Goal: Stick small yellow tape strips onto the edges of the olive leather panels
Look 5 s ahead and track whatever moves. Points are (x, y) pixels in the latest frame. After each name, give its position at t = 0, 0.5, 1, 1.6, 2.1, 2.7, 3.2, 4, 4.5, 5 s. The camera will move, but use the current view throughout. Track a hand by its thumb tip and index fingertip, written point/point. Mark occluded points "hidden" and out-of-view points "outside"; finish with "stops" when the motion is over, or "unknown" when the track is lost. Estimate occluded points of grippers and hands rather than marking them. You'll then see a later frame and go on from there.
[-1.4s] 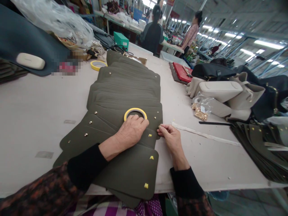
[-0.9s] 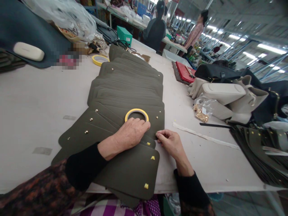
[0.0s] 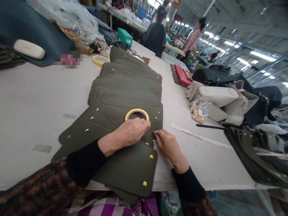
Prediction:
small yellow tape strip: (154, 134) (153, 141) (153, 141) (153, 141) (153, 141) (153, 141) (153, 141) (153, 141) (153, 141) hidden
small yellow tape strip: hidden hidden hidden (155, 129) (154, 125) (154, 125) (154, 125) (154, 125) (153, 123) (151, 136)
left hand: (145, 128)/(145, 130) (147, 129)/(155, 119) (148, 135)/(151, 133) (149, 133)/(147, 136) (145, 132)/(144, 134) stops
right hand: (157, 135)/(154, 135) (158, 136)/(154, 135) (156, 136)/(151, 137) (156, 126)/(156, 129) (154, 125)/(153, 128) (162, 124)/(161, 122) (158, 123)/(157, 127) (161, 123)/(163, 120) (155, 125)/(152, 125) (153, 136)/(151, 138)

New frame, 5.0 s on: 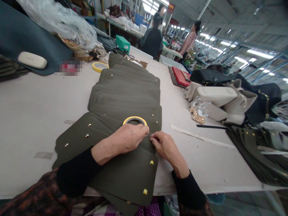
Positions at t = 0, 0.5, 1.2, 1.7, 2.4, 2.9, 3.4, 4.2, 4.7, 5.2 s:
yellow tape roll: (135, 124) (141, 127) (144, 124) (141, 124) (140, 126) (140, 126) (140, 127) (142, 127) (141, 124) (140, 125)
small yellow tape strip: (150, 139) (149, 150) stops
small yellow tape strip: hidden hidden (158, 134) (161, 139) (157, 143) (156, 144) (155, 143) (155, 144) stops
small yellow tape strip: hidden hidden hidden hidden hidden hidden hidden (154, 139) (156, 129) (156, 128)
left hand: (144, 134)/(145, 135) (150, 137)/(156, 126) (154, 136)/(150, 139) (147, 135)/(147, 136) (147, 139)/(147, 140) (149, 139)/(148, 140) (148, 139)/(148, 141) (149, 139)/(151, 139) (148, 137)/(148, 139) (147, 138)/(147, 140)
right hand: (153, 139)/(151, 141) (156, 138)/(153, 132) (158, 135)/(156, 138) (161, 139)/(161, 142) (158, 143)/(156, 145) (160, 146)/(156, 147) (157, 142)/(157, 145) (158, 141)/(153, 142) (157, 131)/(156, 132) (157, 129)/(155, 131)

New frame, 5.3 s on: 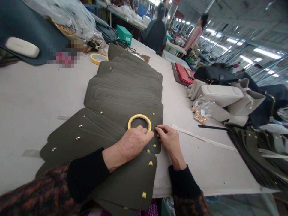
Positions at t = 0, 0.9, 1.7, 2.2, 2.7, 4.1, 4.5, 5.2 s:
yellow tape roll: (140, 124) (141, 122) (139, 124) (137, 124) (136, 123) (137, 121) (134, 119) (135, 119)
small yellow tape strip: (157, 127) (154, 139) (154, 140) (154, 141) (154, 141) hidden hidden hidden
left hand: (147, 138)/(146, 139) (147, 136)/(149, 137) (146, 135)/(148, 137) (145, 137)/(145, 138) (144, 136)/(144, 138) (145, 131)/(151, 118) (144, 130)/(145, 130) (142, 130)/(143, 132)
right hand: (158, 128)/(157, 126) (156, 140)/(153, 142) (156, 139)/(151, 138) (156, 131)/(154, 132) (154, 130)/(152, 130) (152, 133)/(148, 129) (153, 132)/(147, 132) (153, 116)/(152, 117)

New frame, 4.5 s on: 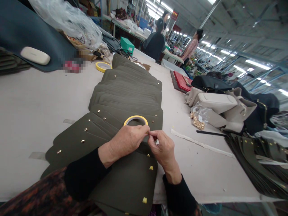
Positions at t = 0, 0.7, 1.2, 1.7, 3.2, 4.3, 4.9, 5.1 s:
right hand: (153, 136)/(149, 137) (154, 121)/(153, 122) (155, 121)/(158, 118) (153, 121)/(151, 123) (152, 132)/(150, 132) (160, 131)/(159, 132) (154, 140)/(152, 142) (154, 139)/(152, 139)

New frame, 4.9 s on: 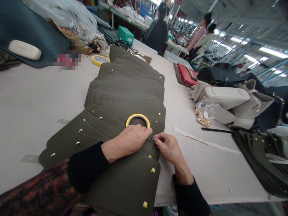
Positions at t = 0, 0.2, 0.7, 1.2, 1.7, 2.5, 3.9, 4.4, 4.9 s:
left hand: (144, 136)/(146, 137) (144, 136)/(147, 137) (146, 137)/(146, 138) (148, 131)/(152, 131) (149, 134)/(156, 122) (150, 129)/(149, 131) (145, 132)/(145, 134) (148, 130)/(153, 125) (149, 134)/(155, 126)
right hand: (155, 139)/(153, 141) (155, 138)/(153, 138) (157, 142)/(154, 145) (156, 136)/(155, 143) (158, 136)/(155, 130) (154, 127)/(153, 129) (157, 121)/(155, 121) (159, 132)/(156, 129) (155, 134)/(150, 135)

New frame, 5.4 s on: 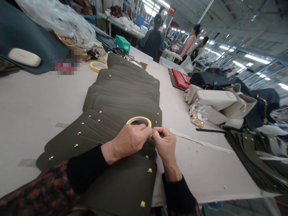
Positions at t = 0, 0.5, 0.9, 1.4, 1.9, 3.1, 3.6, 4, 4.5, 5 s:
yellow tape roll: (139, 124) (137, 117) (138, 121) (137, 121) (139, 122) (138, 123) (137, 121) (136, 121) (135, 122) (138, 119)
left hand: (147, 134)/(146, 137) (145, 129)/(146, 129) (145, 134)/(147, 133) (145, 134)/(146, 134) (148, 134)/(148, 135) (146, 134)/(147, 134) (144, 133)/(145, 134) (143, 135)/(144, 135) (143, 133)/(143, 134) (146, 131)/(146, 132)
right hand: (154, 130)/(153, 131) (160, 130)/(159, 131) (156, 136)/(156, 139) (155, 137)/(154, 134) (156, 138)/(153, 140) (154, 137)/(149, 136) (157, 125)/(157, 127) (155, 125)/(154, 126) (155, 125)/(153, 126) (154, 137)/(151, 137)

